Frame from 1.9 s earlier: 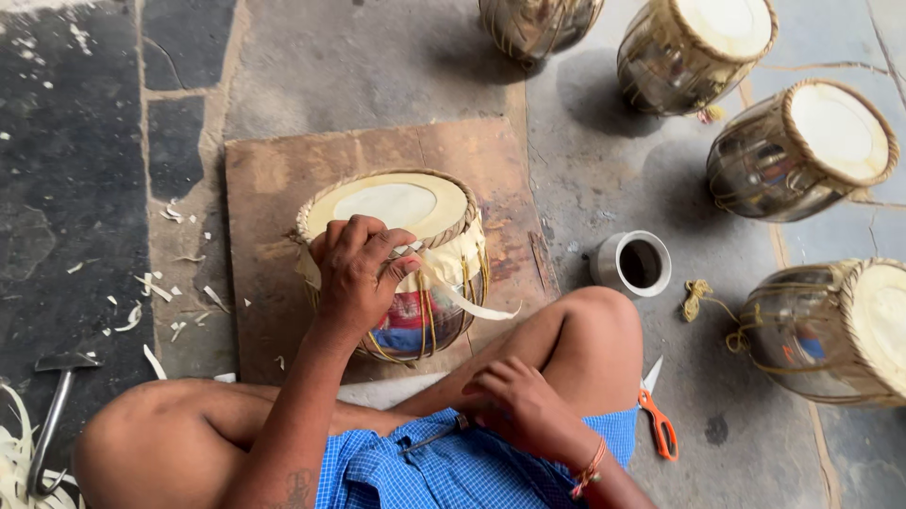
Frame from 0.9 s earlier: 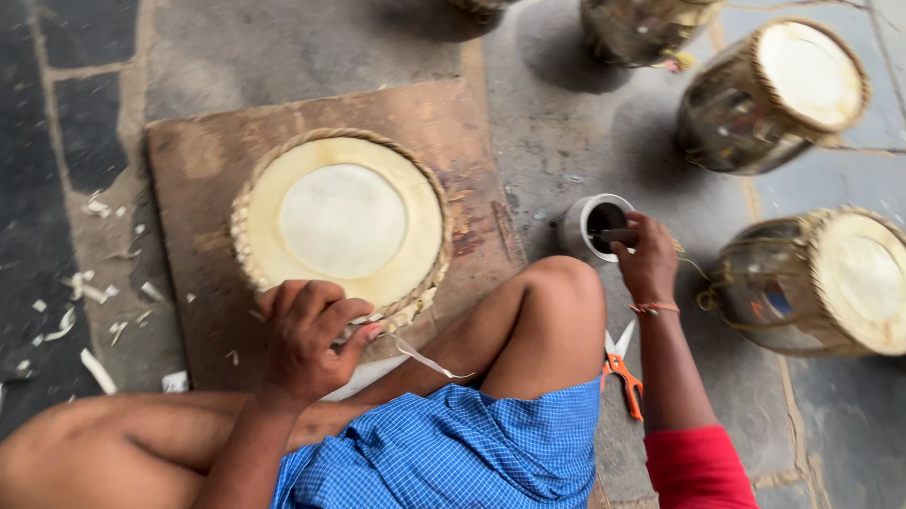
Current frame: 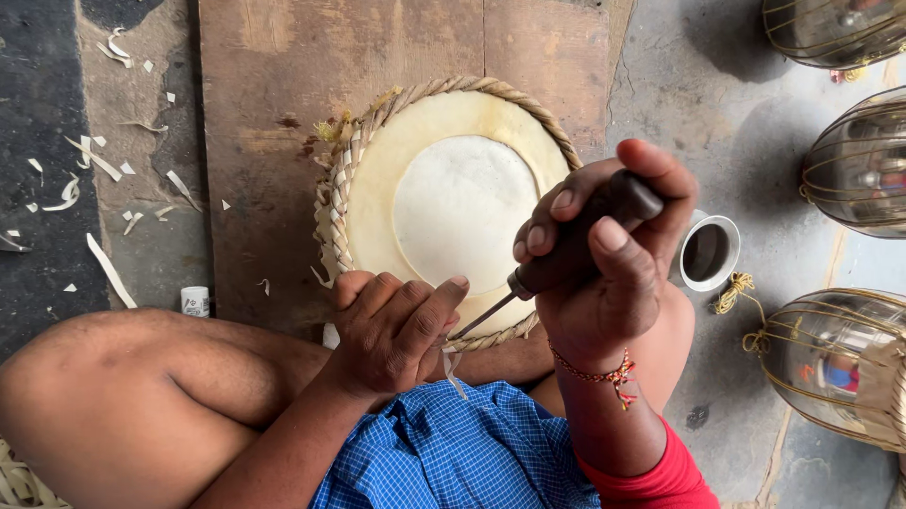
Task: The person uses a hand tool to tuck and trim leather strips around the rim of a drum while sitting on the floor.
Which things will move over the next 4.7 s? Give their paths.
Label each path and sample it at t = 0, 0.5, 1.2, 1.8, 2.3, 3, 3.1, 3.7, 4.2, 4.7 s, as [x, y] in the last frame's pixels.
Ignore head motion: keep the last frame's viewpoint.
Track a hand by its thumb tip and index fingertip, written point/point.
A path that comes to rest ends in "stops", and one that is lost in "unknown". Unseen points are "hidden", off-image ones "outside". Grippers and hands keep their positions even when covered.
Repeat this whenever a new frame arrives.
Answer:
wooden-handled awl: [549, 269] [484, 219] [465, 320] [520, 314] stops
cream leather strip with a thin tapered tip: [452, 375] [452, 375] [452, 375] [452, 375] [419, 344] [423, 392] [429, 392] [452, 369] [428, 386] [435, 384]
left hand: [455, 307]/[463, 275] [432, 297]/[444, 271] [441, 289]/[446, 269] [419, 327]/[410, 311] [425, 366]/[421, 375] [453, 405]/[457, 384] [454, 402]/[457, 382] [472, 386]/[472, 363] [427, 351]/[428, 347] [435, 349]/[433, 343]
right hand: [618, 233]/[632, 168] [526, 124]/[511, 160] [524, 183]/[498, 217] [580, 294]/[553, 284] [427, 401]/[420, 397] [478, 428]/[472, 410] [498, 417]/[494, 404] [485, 388]/[495, 377] [471, 395]/[466, 379] [478, 389]/[476, 370]

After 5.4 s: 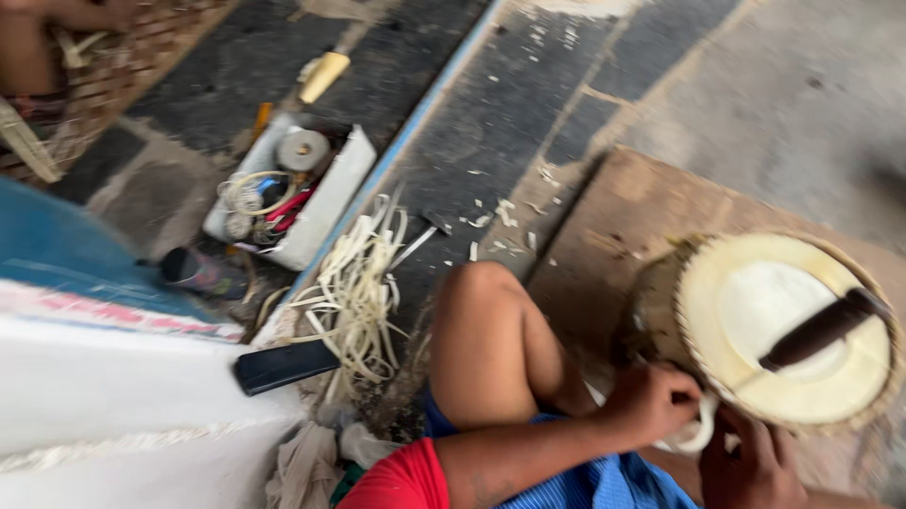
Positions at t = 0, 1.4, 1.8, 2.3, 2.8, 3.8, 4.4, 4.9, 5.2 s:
wooden-handled awl: [810, 338] [790, 373] [752, 399] [711, 426] hidden hidden [904, 421] outside outside
drum with braided rim and untrimmed cream skin: [772, 332] [772, 332] [772, 332] [772, 332] [772, 332] [742, 302] stops
cream leather strip with a thin tapered tip: [701, 428] hidden [802, 407] [743, 373] [762, 357] [763, 337] stops
left hand: [698, 407]/[695, 399] [708, 446]/[730, 443] [713, 422]/[761, 417] [679, 374]/[722, 366] [714, 391]/[717, 371] [693, 367]/[705, 349] [683, 380]/[697, 362] [717, 388]/[725, 363] [745, 390]/[736, 371]
right hand: [728, 418]/[725, 409] [774, 317]/[803, 297] [642, 407]/[642, 382] [736, 411]/[761, 394] [736, 394]/[756, 372] [743, 422]/[744, 423] outside outside outside

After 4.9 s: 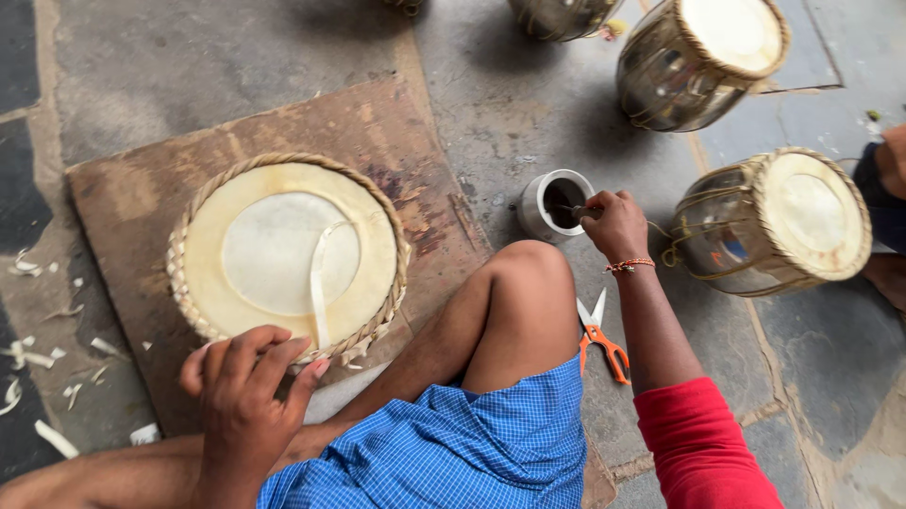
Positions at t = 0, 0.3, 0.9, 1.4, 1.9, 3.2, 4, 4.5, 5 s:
wooden-handled awl: [585, 212] [606, 189] [319, 262] [192, 260] [171, 315] [287, 278] stops
long cream leather strip: hidden hidden hidden hidden hidden outside [270, 426] [624, 216] [580, 189]
left hand: [322, 366]/[305, 345] [334, 352]/[314, 345] [301, 326]/[292, 333] [236, 308]/[238, 286] [227, 315]/[232, 298] outside [286, 473]/[246, 410] [198, 426]/[134, 374] [271, 431]/[248, 387]
right hand: [588, 222]/[594, 206] [593, 184]/[628, 160] [327, 191]/[333, 175] [150, 159]/[145, 191] [130, 209]/[168, 269] [458, 268]/[462, 270] [282, 481]/[281, 457] [670, 195]/[668, 207] [575, 188]/[584, 191]

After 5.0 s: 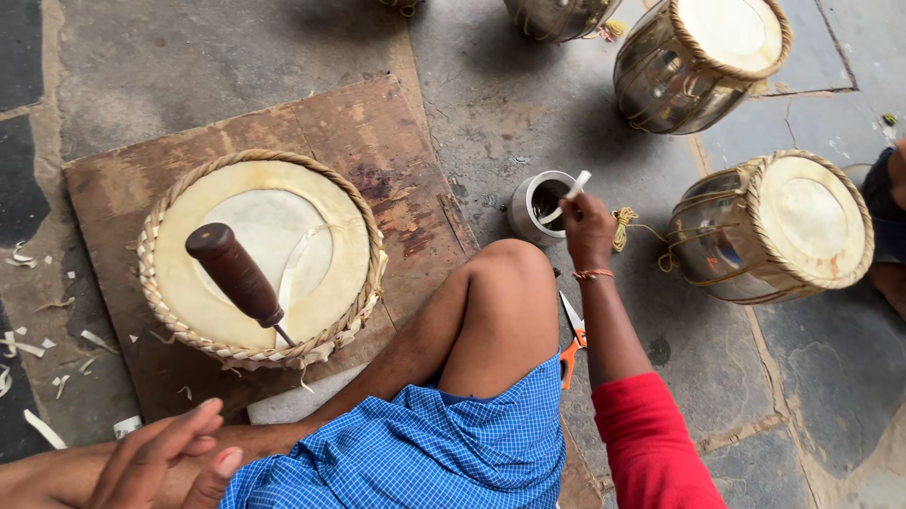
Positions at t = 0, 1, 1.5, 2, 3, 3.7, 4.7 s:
wooden-handled awl: [243, 283] [243, 283] [243, 283] [243, 283] [243, 283] [243, 283] [266, 297]
long cream leather strip: [566, 201] outside outside outside outside outside outside
left hand: [227, 459]/[205, 412] [218, 426]/[218, 400] [241, 425]/[244, 408] [265, 390]/[261, 381] [272, 381]/[267, 379] [274, 379]/[273, 376] [274, 390]/[284, 360]
right hand: [561, 200]/[570, 203] [361, 468]/[361, 452] [295, 408]/[312, 396] [282, 351]/[277, 343] [272, 356]/[273, 343] [277, 353]/[276, 342] [233, 251]/[236, 222]

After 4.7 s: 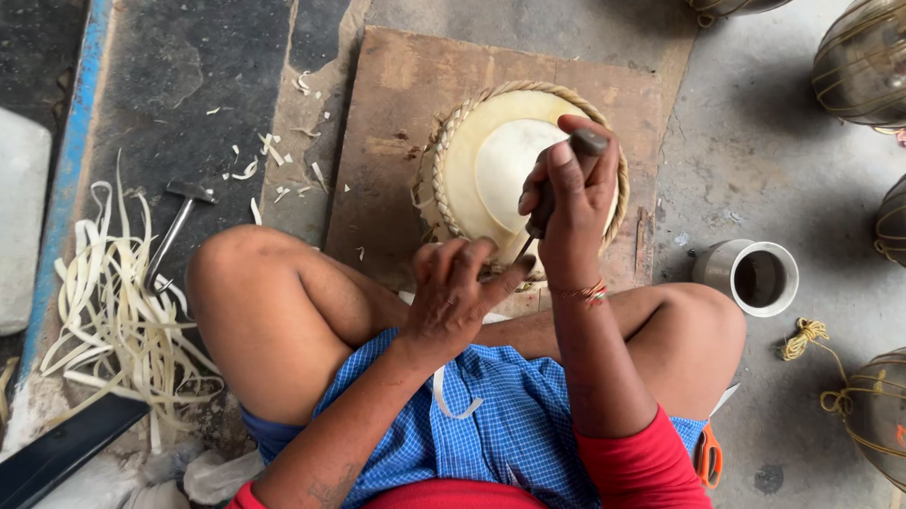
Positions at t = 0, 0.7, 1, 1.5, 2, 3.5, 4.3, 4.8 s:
wooden-handled awl: [545, 209] [557, 359] [551, 372] [546, 373] [539, 365] hidden [607, 273] [607, 273]
long cream leather strip: [442, 396] hidden hidden hidden hidden [576, 241] [589, 225] [525, 188]
left hand: [492, 285]/[522, 266] [525, 301]/[542, 279] [372, 300]/[363, 256] [268, 280]/[269, 235] [189, 265]/[197, 245] [477, 307]/[483, 304] [484, 299]/[484, 312] [464, 277]/[476, 288]
right hand: [563, 158]/[566, 137] [562, 389]/[545, 337] [530, 389]/[514, 359] [523, 388]/[512, 358] [533, 382]/[523, 348] [562, 244]/[559, 238] [515, 264]/[537, 275] [643, 203]/[648, 203]

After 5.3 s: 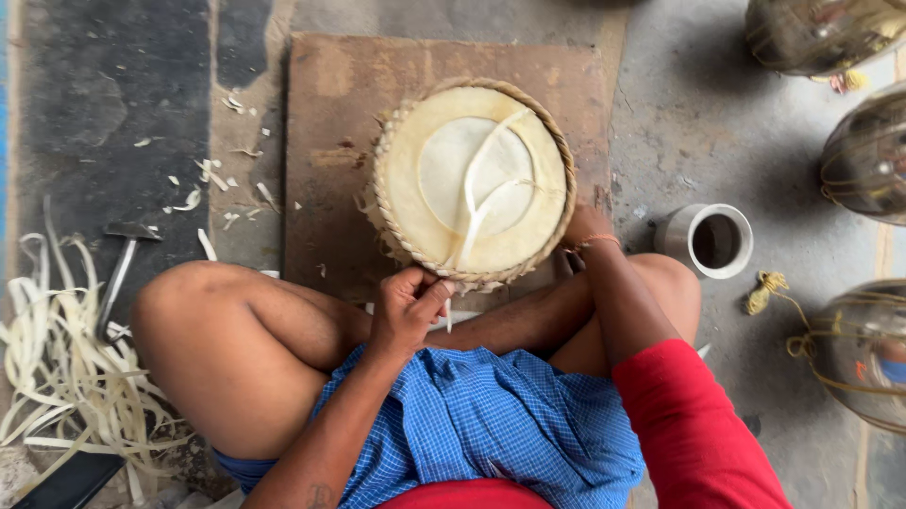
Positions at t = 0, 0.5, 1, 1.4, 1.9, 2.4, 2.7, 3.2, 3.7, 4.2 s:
wooden-handled awl: [573, 259] [655, 242] [701, 222] [753, 198] [613, 202] [593, 166] [590, 179] [606, 228] [597, 312] [543, 341]
long cream leather strip: [474, 173] [491, 153] stops
left hand: [453, 283]/[450, 296] [482, 284]/[478, 251] [503, 285]/[506, 262] [498, 285]/[501, 260] [509, 286]/[507, 261] [505, 280]/[504, 259] [504, 275]/[503, 258] [496, 285]/[498, 259] [490, 282]/[489, 266] [484, 278]/[480, 266]
right hand: [551, 219]/[564, 207] [656, 252]/[668, 218] [726, 260]/[743, 220] [768, 239]/[782, 207] [722, 173]/[729, 150] [614, 144]/[651, 105] [609, 172]/[666, 128] [633, 246]/[615, 217] [633, 349]/[592, 299] [535, 381]/[538, 318]

